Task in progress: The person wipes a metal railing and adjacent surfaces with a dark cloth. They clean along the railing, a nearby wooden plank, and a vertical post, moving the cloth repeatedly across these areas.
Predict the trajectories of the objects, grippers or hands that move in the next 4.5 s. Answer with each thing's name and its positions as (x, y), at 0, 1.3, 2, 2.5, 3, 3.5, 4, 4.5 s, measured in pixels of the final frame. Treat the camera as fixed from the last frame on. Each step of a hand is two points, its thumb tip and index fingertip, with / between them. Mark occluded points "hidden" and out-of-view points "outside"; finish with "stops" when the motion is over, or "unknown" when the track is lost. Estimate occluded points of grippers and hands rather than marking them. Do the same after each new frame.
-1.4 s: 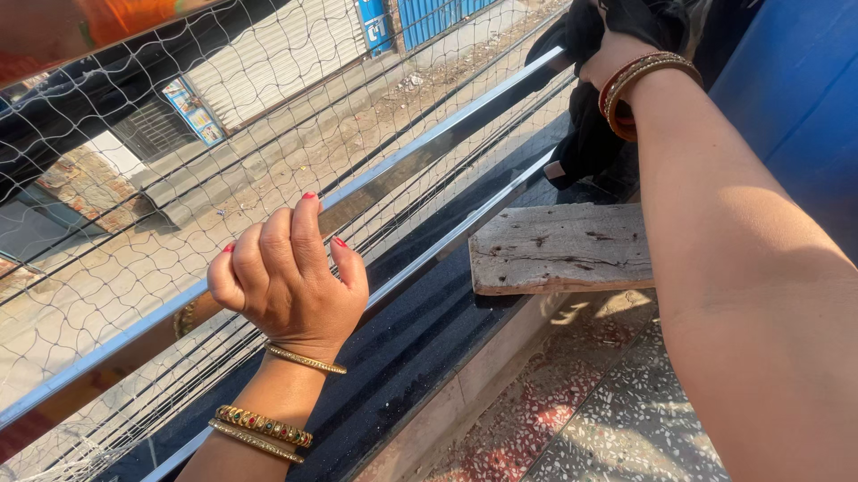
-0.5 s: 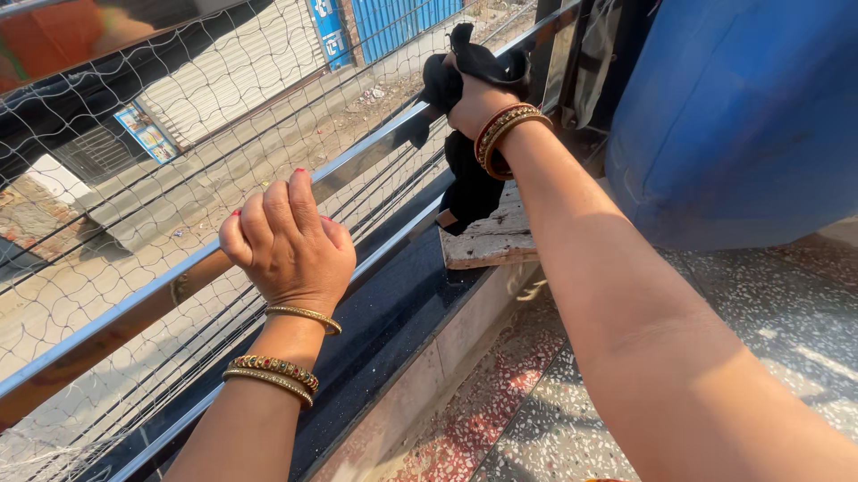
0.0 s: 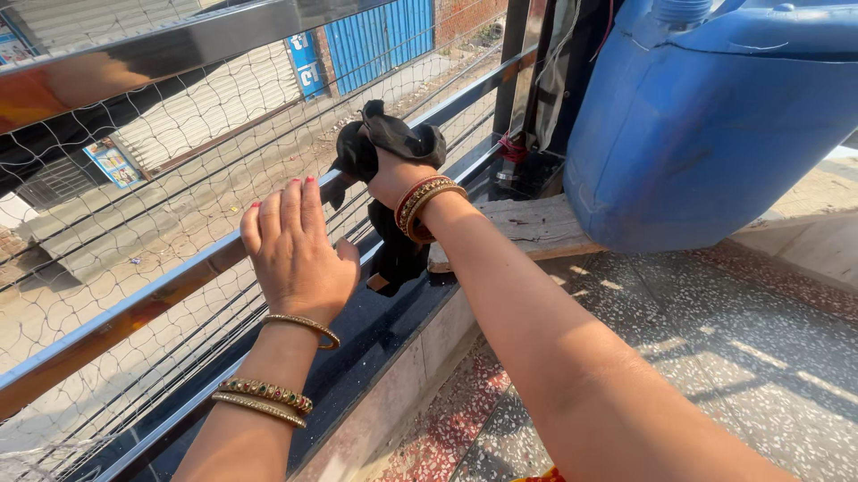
black cloth: (382, 174) (155, 392) (381, 247) (410, 345) (420, 344) (426, 340) (426, 340) (422, 349)
left hand: (340, 240)/(309, 182) (187, 286)/(156, 241) (330, 302)/(302, 245) (370, 386)/(357, 325) (380, 397)/(354, 331) (409, 350)/(360, 321) (408, 351)/(355, 324) (411, 369)/(353, 323)
right hand: (375, 178)/(359, 131) (24, 470)/(11, 396) (379, 257)/(401, 203) (441, 330)/(460, 331) (457, 298)/(440, 311) (463, 305)/(443, 302) (463, 299)/(452, 306) (455, 314)/(450, 316)

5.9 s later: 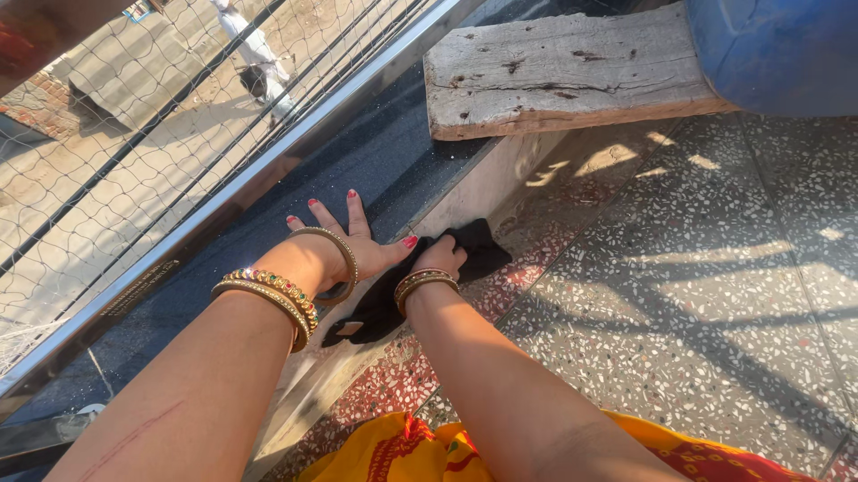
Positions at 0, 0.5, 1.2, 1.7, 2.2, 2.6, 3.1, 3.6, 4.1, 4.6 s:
black cloth: (395, 284) (450, 222) (581, 216) (572, 146) (489, 173) (473, 224) (510, 168) (478, 215) (491, 255) (392, 174)
left hand: (414, 254)/(352, 226) (412, 247)/(355, 211) (449, 206)/(433, 127) (493, 170)/(495, 82) (493, 168)/(506, 97) (494, 162)/(513, 98) (497, 167)/(511, 99) (492, 167)/(508, 100) (432, 181)/(448, 109) (330, 141)/(331, 55)
right hand: (449, 241)/(455, 248) (517, 165)/(506, 174) (570, 151)/(587, 144) (663, 110)/(635, 101) (529, 130)/(529, 135) (481, 183)/(469, 189) (543, 134)/(556, 124) (475, 169)/(467, 178) (464, 225)/(467, 205) (359, 140)/(348, 57)

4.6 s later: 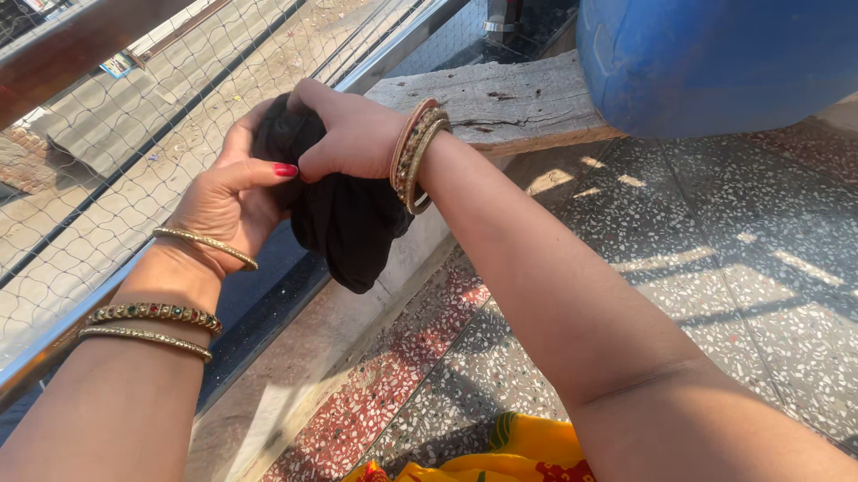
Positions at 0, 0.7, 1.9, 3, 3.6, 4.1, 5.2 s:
black cloth: (338, 201) (302, 244) (247, 187) (272, 179) (349, 111) (329, 116) (185, 270)
left hand: (279, 175)/(279, 105) (270, 211)/(261, 195) (250, 243)/(215, 203) (270, 241)/(235, 194) (244, 241)/(217, 187) (255, 249)/(206, 197) (95, 344)/(91, 289)
right hand: (306, 174)/(294, 106) (340, 291)/(297, 219) (281, 174)/(238, 159) (300, 187)/(267, 156) (381, 113)/(349, 76) (357, 118)/(329, 85) (120, 341)/(75, 304)

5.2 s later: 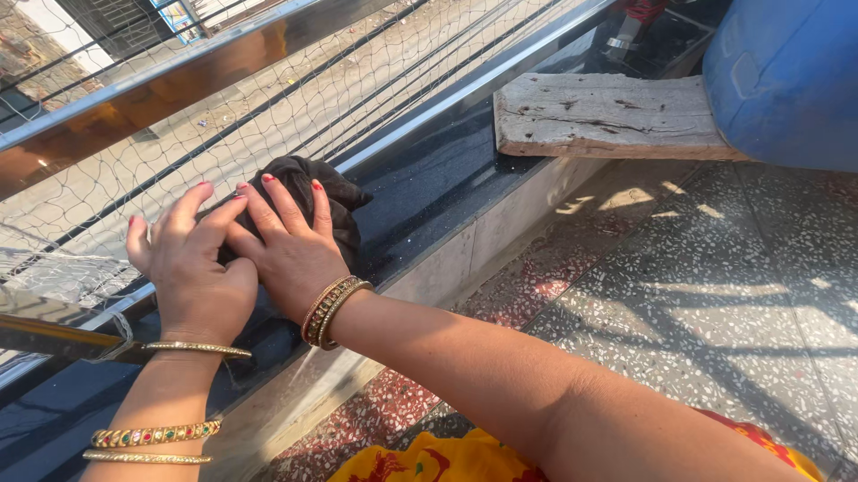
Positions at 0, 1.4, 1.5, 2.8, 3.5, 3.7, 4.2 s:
black cloth: (311, 208) (451, 95) (454, 86) (531, 52) (411, 138) (327, 243) (106, 126)
left hand: (235, 255)/(243, 206) (373, 207)/(351, 126) (402, 195)/(383, 113) (463, 172)/(447, 73) (373, 134)/(359, 72) (315, 129)/(307, 76) outside
right hand: (251, 258)/(224, 218) (483, 105)/(457, 56) (490, 97)/(464, 46) (560, 34)/(549, 1) (379, 164)/(363, 131) (331, 211)/(301, 182) (100, 166)/outside

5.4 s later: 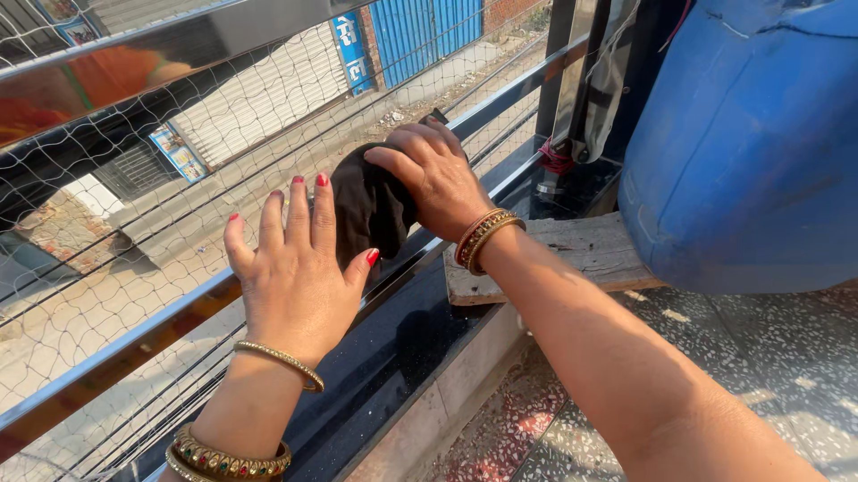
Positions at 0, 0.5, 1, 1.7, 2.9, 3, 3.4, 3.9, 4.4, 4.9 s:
black cloth: (375, 201) (485, 117) (506, 114) (391, 213) outside outside outside (193, 116) (382, 40) (512, 23)
left hand: (367, 255)/(319, 180) (361, 238)/(325, 187) (363, 243)/(327, 186) (341, 281)/(301, 208) unknown
right hand: (400, 184)/(371, 152) (504, 111)/(491, 70) (531, 87)/(513, 60) (403, 191)/(392, 158) outside outside outside (201, 110)/(110, 21) (396, 21)/outside (531, 2)/outside

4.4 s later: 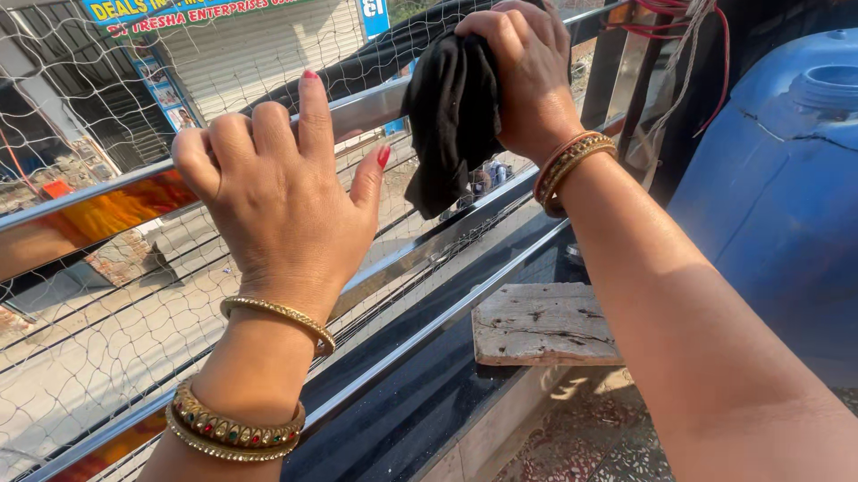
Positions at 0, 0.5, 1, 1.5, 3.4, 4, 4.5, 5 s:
black cloth: (456, 107) (559, 90) (527, 113) (393, 174) hidden hidden outside hidden
left hand: (376, 156)/(308, 90) (349, 163)/(314, 123) (361, 182)/(336, 112) (300, 207)/(270, 185) (388, 180)/(381, 77) (456, 213)/(454, 165) (478, 210)/(455, 178) outside
right hand: (468, 91)/(464, 35) (577, 73)/(565, 22) (534, 86)/(533, 42) (391, 141)/(389, 91) unknown

